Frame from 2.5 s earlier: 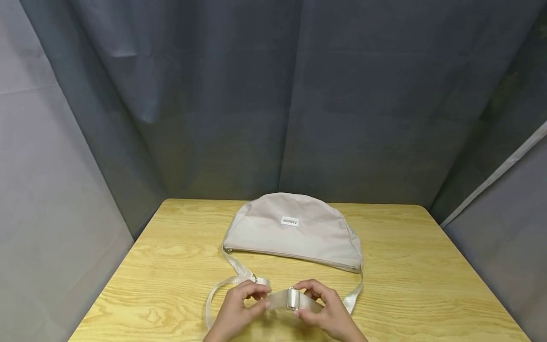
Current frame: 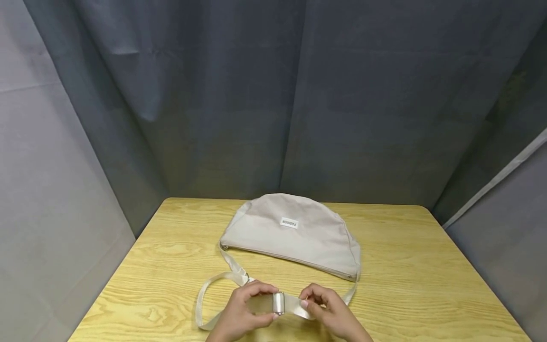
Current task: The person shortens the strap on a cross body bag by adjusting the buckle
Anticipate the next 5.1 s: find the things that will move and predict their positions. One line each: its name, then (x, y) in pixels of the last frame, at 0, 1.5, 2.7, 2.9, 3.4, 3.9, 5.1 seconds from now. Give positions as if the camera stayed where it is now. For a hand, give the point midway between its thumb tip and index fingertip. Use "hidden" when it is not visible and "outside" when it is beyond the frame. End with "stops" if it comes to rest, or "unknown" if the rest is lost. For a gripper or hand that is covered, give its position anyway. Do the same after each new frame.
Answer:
right hand: (308, 298) (310, 295) (314, 301) (308, 300) (300, 297) (297, 299) (295, 302)

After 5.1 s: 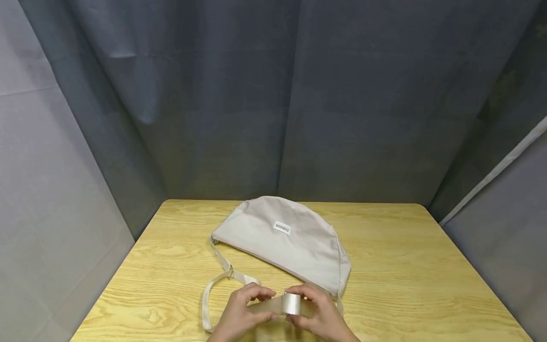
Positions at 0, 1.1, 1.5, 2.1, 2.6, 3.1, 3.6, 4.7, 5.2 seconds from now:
left hand: (284, 300) (277, 297) (285, 296) (272, 298) (290, 297) (282, 296) (271, 297) (288, 303) (288, 302)
right hand: (293, 300) (298, 298) (296, 298) (297, 298) (298, 300) (299, 300) (299, 300) (301, 300) (312, 299)

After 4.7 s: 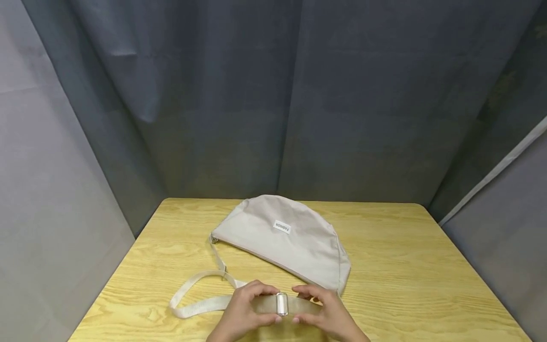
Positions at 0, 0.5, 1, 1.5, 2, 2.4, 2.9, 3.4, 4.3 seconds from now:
right hand: (301, 299) (312, 298) (313, 292) (315, 291) (312, 295) (309, 296) (299, 293) (305, 296) (292, 295)

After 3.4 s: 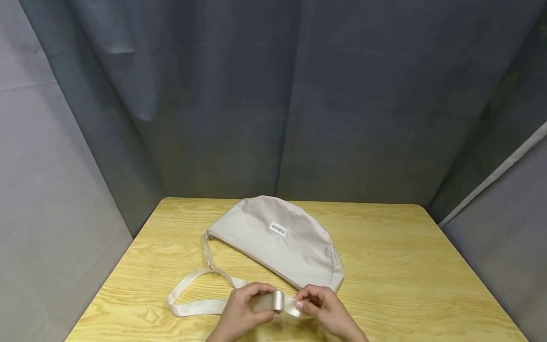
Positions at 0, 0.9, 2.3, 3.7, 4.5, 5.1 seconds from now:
left hand: (284, 298) (284, 299) (273, 299) (258, 301) (279, 299) (272, 298)
right hand: (302, 299) (289, 298) (287, 301) stops

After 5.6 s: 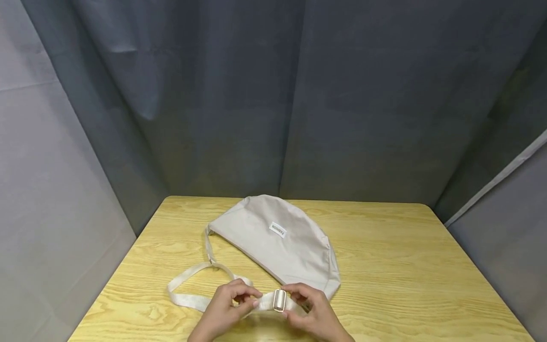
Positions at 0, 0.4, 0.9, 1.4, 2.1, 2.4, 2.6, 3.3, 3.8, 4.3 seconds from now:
left hand: (269, 296) (274, 293) (273, 293) (260, 293) (267, 300) (262, 296) (257, 290) (240, 268) (228, 235) (219, 232)
right hand: (290, 298) (288, 294) (284, 298) (290, 300) (296, 305) (299, 305) (300, 305) (316, 293) (306, 294) (299, 290)

